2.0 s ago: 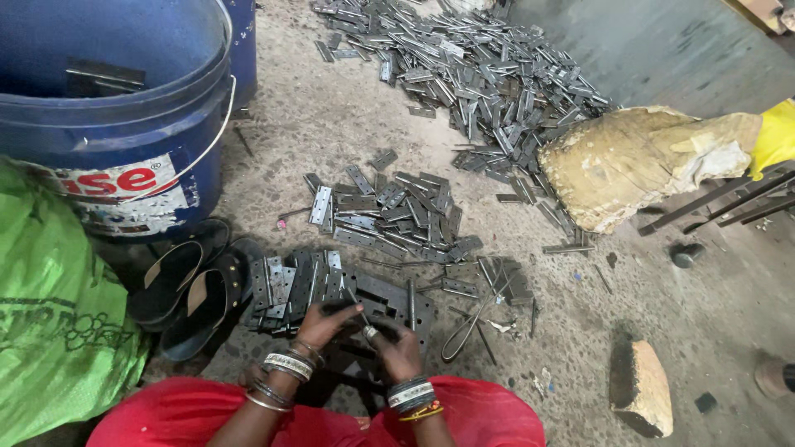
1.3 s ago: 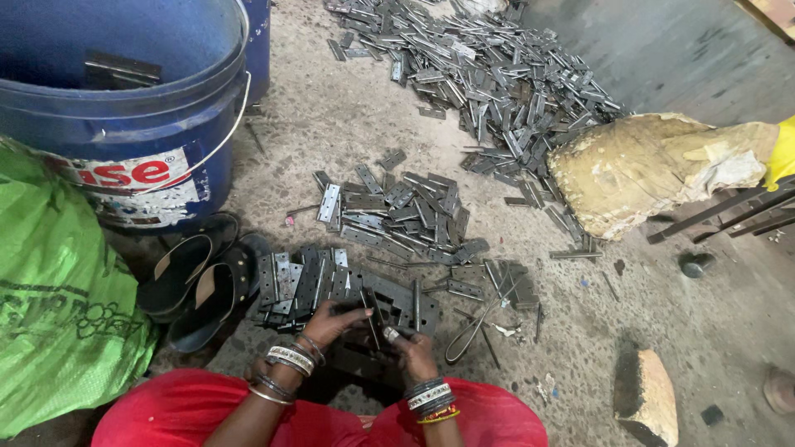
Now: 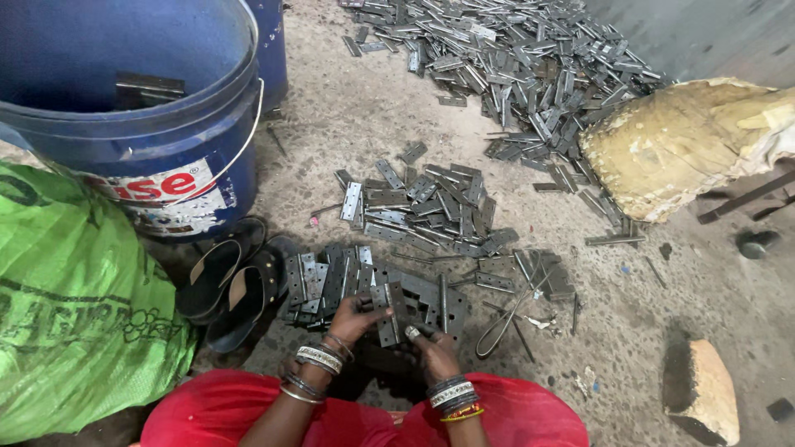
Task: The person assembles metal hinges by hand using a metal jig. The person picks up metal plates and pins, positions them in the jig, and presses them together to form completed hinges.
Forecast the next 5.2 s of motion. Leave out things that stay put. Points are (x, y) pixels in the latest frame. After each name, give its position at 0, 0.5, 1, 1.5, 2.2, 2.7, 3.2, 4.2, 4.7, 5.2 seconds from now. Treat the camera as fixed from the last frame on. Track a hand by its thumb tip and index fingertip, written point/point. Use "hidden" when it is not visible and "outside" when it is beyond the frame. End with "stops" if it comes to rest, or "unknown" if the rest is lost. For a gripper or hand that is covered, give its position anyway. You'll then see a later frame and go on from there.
steel butt hinge: (390, 313) (392, 313) (394, 308) (391, 305) (424, 306) (428, 315) (434, 314) (424, 311) (428, 314) (432, 319)
metal rod hammer: (443, 303) (443, 303) (443, 303) (443, 303) (443, 303) (443, 303) (459, 309) (459, 313) (459, 307) (466, 308)
left hand: (390, 312)/(386, 308) (386, 311)/(384, 306) (376, 297)/(377, 296) (376, 295)/(380, 294) (390, 316)/(391, 300) (406, 355)/(409, 329) (431, 380)/(422, 322) (431, 383)/(419, 319) (432, 322)/(380, 278) (448, 359)/(422, 301)
right hand: (411, 332)/(405, 327) (411, 335)/(403, 328) (414, 331)/(408, 320) (414, 332)/(409, 320) (436, 329)/(434, 322) (462, 327)/(471, 319) (449, 321)/(451, 320) (438, 315)/(446, 311) (436, 317)/(447, 307) (443, 317)/(448, 305)

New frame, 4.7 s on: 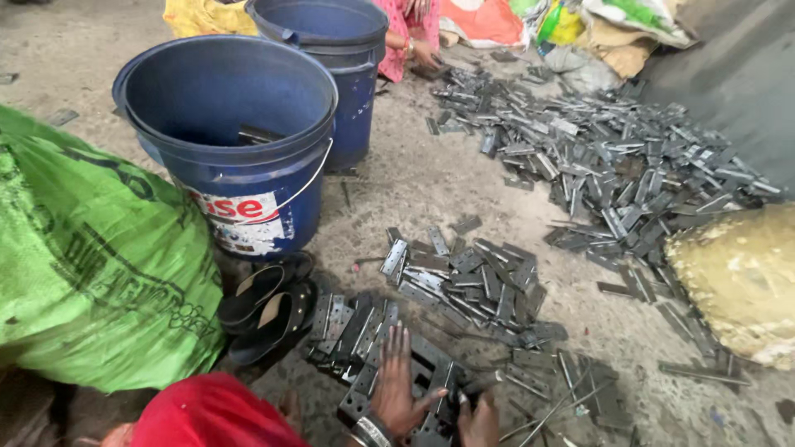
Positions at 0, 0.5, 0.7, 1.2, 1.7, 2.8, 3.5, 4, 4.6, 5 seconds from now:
metal rod hammer: (478, 384) (484, 386) (484, 389) (496, 391) (486, 381) (487, 393) (485, 387) stops
left hand: (445, 392)/(401, 332) (458, 441)/(441, 368) outside/(440, 382) (456, 443)/(444, 379) (441, 397)/(443, 360) (377, 384)/(371, 330) (378, 334)/(353, 284) (371, 354)/(368, 322) (372, 355)/(369, 324) (400, 386)/(400, 353)
right hand: (462, 394)/(475, 386) (468, 396)/(476, 384) (471, 392)/(480, 383) (483, 393)/(489, 387) (467, 371)/(484, 358) (464, 371)/(484, 356) (469, 376)/(490, 359) (470, 388)/(489, 368) (470, 393)/(485, 378) (471, 393)/(493, 385)

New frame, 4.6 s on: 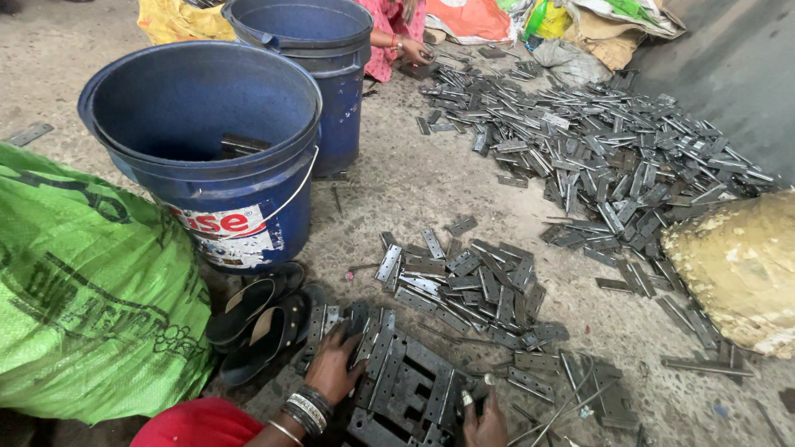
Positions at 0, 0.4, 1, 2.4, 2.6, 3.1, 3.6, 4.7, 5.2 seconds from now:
metal rod hammer: (479, 389) (480, 387) (488, 392) (518, 396) (478, 375) (471, 365) (515, 399) (515, 405) (490, 395)
left hand: (365, 364)/(360, 331) (394, 394)/(393, 361) outside/(440, 384) outside/(439, 382) outside/(438, 384) outside/(438, 383) (445, 444)/(437, 376) stops
right hand: (468, 397)/(482, 380) (468, 397)/(492, 387) (475, 395)/(487, 394) (497, 394)/(500, 382) (475, 387)/(488, 377) (464, 380)/(473, 373) (491, 395)/(494, 389) (491, 395)/(497, 389) (470, 389)/(478, 376)

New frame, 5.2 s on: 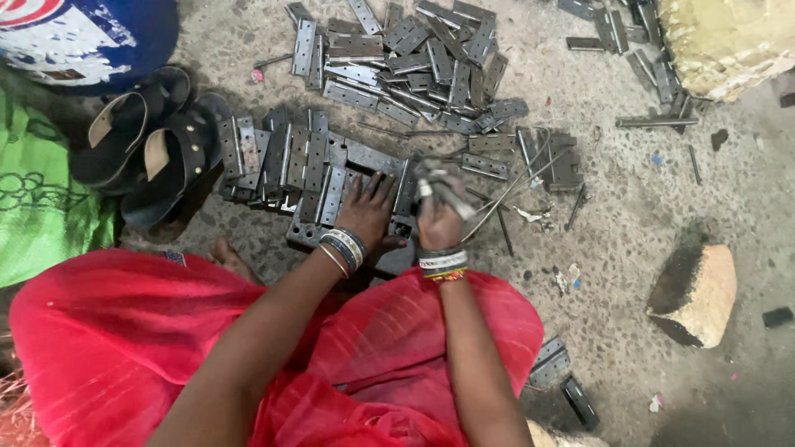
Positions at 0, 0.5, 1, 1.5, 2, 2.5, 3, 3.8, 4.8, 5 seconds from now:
steel butt hinge: (402, 187) (401, 186) (401, 188) (400, 191) (393, 202) (387, 194) (372, 183) (346, 165) (347, 174) (347, 174)
metal rod hammer: (447, 192) (478, 184) (472, 168) (469, 177) (438, 179) (440, 182) (445, 186) (449, 188) (456, 185) (456, 185)
left hand: (405, 246)/(394, 180) (403, 246)/(391, 181) (402, 247)/(393, 179) (400, 247)/(391, 184) (395, 244)/(386, 194) (380, 226)/(391, 205) (371, 215)/(375, 191) (346, 201)/(347, 174) (339, 213)/(339, 198) (347, 219)/(346, 206)
right hand: (426, 189)/(434, 175) (449, 179)/(454, 174) (445, 168)/(447, 158) (443, 197)/(451, 205) (432, 205)/(451, 198) (432, 205)/(452, 200) (436, 209)/(458, 200) (442, 210)/(460, 200) (482, 180)/(484, 168) (458, 180)/(462, 159)

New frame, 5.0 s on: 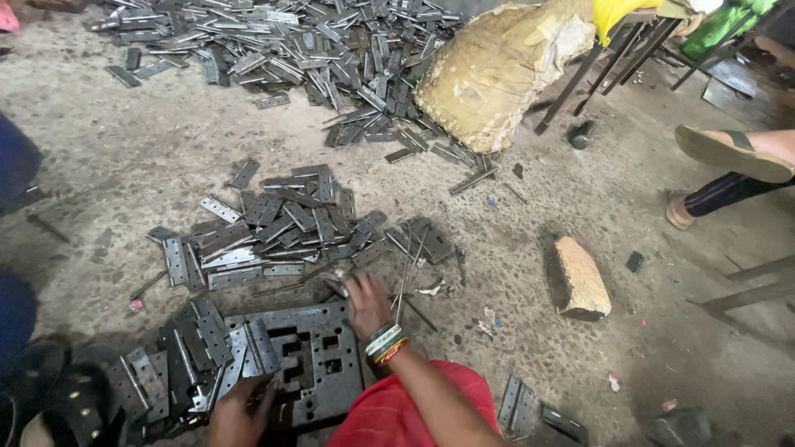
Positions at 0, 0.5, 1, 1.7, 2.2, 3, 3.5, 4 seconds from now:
steel butt hinge: (265, 395) (279, 385) (276, 381) (275, 378) (281, 379) (271, 366) (274, 361) (279, 358)
left hand: (273, 389)/(267, 377) (285, 387)/(286, 377) (271, 380)/(271, 380) (268, 376)/(267, 377) (276, 378)/(268, 375) (262, 367)/(256, 364) (257, 366)/(258, 361) (266, 370)/(262, 357)
right hand: (353, 299)/(347, 281) (297, 398)/(294, 374) (292, 394)/(292, 383) (297, 387)/(294, 393) (302, 380)/(298, 378) (298, 375)/(291, 376) (302, 372)/(293, 369) (304, 368)/(299, 361)

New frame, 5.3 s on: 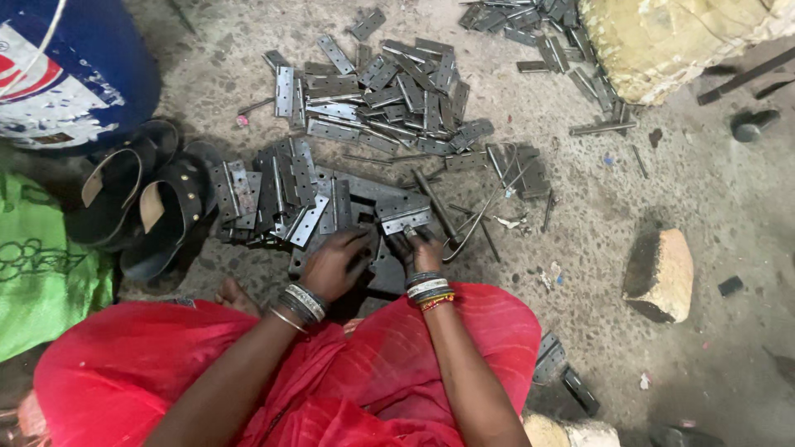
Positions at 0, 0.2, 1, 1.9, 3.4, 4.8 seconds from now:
metal rod hammer: (435, 204) (435, 204) (434, 190) (443, 202) (454, 199) (457, 211)
steel butt hinge: (404, 215) (402, 219) (400, 215) (398, 215) (403, 218) (401, 237)
left hand: (368, 261)/(369, 235) (376, 277)/(377, 238) (419, 279)/(403, 225) (417, 279)/(402, 222) (433, 276)/(407, 224) (407, 245)/(387, 219)
right hand: (409, 232)/(407, 222) (409, 234)/(406, 234) (441, 207)/(443, 188) (441, 207)/(453, 198) (438, 208)/(452, 210) (444, 215)/(456, 217)

